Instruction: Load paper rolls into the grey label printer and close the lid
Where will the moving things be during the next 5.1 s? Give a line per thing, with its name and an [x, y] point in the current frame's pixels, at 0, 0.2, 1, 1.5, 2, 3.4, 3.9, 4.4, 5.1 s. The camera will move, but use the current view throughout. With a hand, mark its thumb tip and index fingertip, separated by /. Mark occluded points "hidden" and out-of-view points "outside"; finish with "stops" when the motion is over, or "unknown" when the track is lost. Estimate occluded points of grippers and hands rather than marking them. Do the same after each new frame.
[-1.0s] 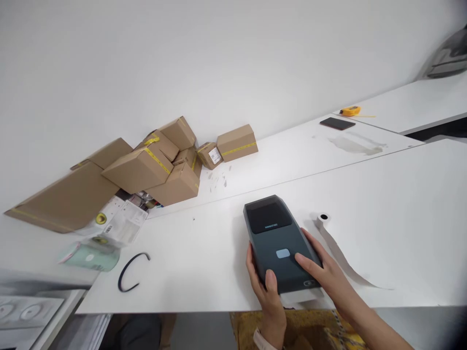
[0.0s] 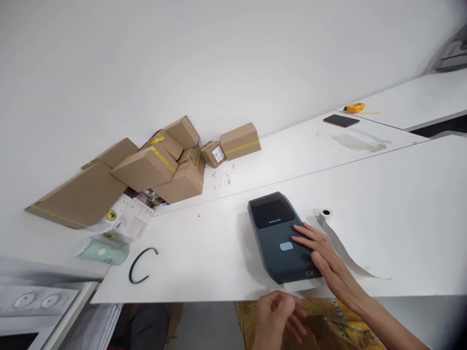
grey label printer: [283, 241] [283, 242] [283, 239] [285, 239] [285, 238] [278, 229] stops
large white paper roll: [275, 228] [275, 228] [275, 228] [275, 228] [275, 228] [275, 228] [271, 226] [274, 229] [313, 176]
left hand: [289, 293]/[298, 304] [298, 281]/[314, 293] [254, 280]/[271, 306] [267, 273]/[259, 251] [269, 277]/[255, 253] [256, 222]/[250, 212] [255, 221]/[244, 210] stops
right hand: [311, 253]/[293, 241] [309, 253]/[292, 240] [295, 260]/[284, 249] [321, 261]/[314, 232] [320, 270]/[314, 240] [272, 213]/[268, 207] [277, 240]/[261, 220] [284, 243]/[262, 224] [309, 180]/[312, 166]

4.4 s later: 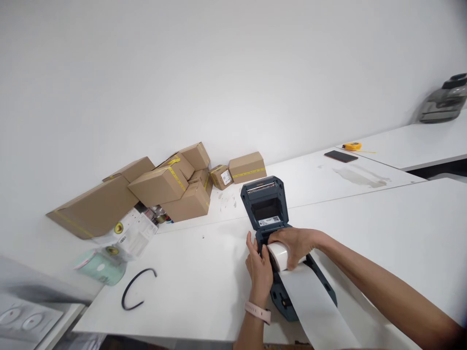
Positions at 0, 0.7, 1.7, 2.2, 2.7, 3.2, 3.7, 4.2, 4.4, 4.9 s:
large white paper roll: [282, 255] [318, 205] [316, 211] stops
small white paper roll: [332, 246] [332, 246] [329, 244] [282, 259] [281, 253] [282, 261] stops
left hand: [263, 245]/[250, 232] [265, 243]/[252, 233] [263, 245]/[259, 237] [264, 246]/[267, 242] [269, 250]/[271, 241] [290, 280]/[298, 272] [289, 300]/[309, 293] [299, 306]/[313, 300] [301, 307]/[313, 299] [301, 306]/[315, 295]
right hand: [293, 271]/[269, 249] [315, 209]/[316, 195] [335, 251]/[325, 249] [287, 263]/[283, 260] [287, 259]/[285, 258] [286, 260]/[287, 262] [288, 268]/[280, 261] [286, 268]/[279, 261] [284, 273]/[279, 261] [284, 273]/[278, 260]

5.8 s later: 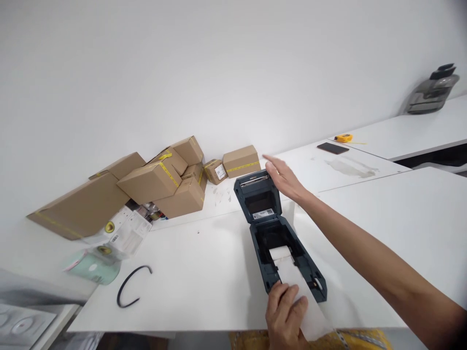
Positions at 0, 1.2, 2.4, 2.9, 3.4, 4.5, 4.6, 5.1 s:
grey label printer: [281, 245] [285, 258] [285, 258] [282, 255] [287, 251] [279, 247] stops
small white paper roll: [280, 254] [280, 254] [280, 254] [280, 254] [280, 254] [278, 255] [278, 254] [328, 230]
left hand: [294, 310]/[306, 303] [285, 306]/[286, 288] unknown
right hand: [266, 165]/[260, 161] [324, 303]/[301, 279] [314, 286]/[295, 270] [301, 284]/[287, 266] [303, 236]/[293, 209] [273, 251]/[277, 257] [274, 255]/[275, 258] [330, 231]/[309, 228]

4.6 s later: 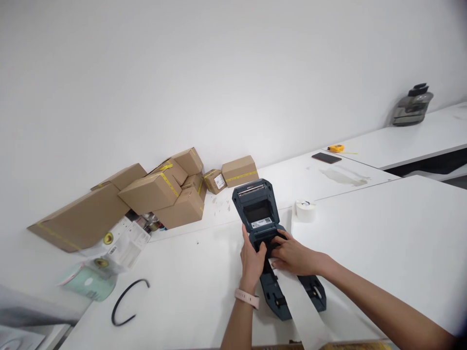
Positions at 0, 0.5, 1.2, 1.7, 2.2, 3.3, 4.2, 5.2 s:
grey label printer: [277, 254] [280, 256] [280, 255] [280, 255] [278, 257] [279, 255] [279, 255] [284, 263]
large white paper roll: [306, 211] [306, 211] [306, 211] [305, 210] [292, 238] [276, 256] [277, 256] [280, 266]
small white paper roll: [277, 262] [322, 237] [319, 234] stops
left hand: [260, 243]/[242, 223] [256, 245]/[244, 226] [257, 245]/[248, 228] [256, 245]/[251, 232] [255, 244]/[249, 234] [257, 245]/[262, 240] [257, 245]/[260, 238] [300, 312]/[314, 326]
right hand: [273, 264]/[275, 267] [324, 238]/[306, 235] [318, 238]/[311, 227] [301, 212]/[304, 201] [294, 238]/[285, 224] [280, 273]/[258, 247] [270, 271]/[257, 249] [296, 229]/[277, 230]

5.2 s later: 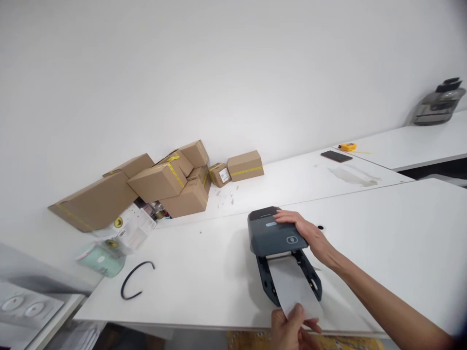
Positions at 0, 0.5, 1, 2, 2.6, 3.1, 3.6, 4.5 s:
right hand: [298, 222]/[278, 223] [306, 270]/[288, 256] [309, 275]/[292, 259] [311, 280]/[294, 262] [311, 274]/[294, 254] [298, 280]/[284, 263] [292, 280]/[283, 270] [310, 255]/[297, 228]

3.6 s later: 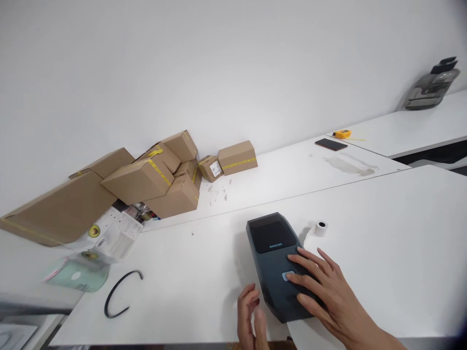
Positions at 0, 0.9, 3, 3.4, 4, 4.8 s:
grey label printer: [283, 266] [287, 263] [279, 251] [280, 250] [277, 246] [281, 253]
small white paper roll: [321, 228] [321, 228] [321, 228] [321, 228] [321, 228] [333, 236]
left hand: [255, 305]/[259, 294] [245, 280]/[244, 256] [255, 241]/[243, 231] [255, 241]/[243, 232] [256, 240]/[247, 231] [256, 242]/[255, 239]
right hand: [299, 295]/[287, 283] [322, 271]/[303, 235] unknown

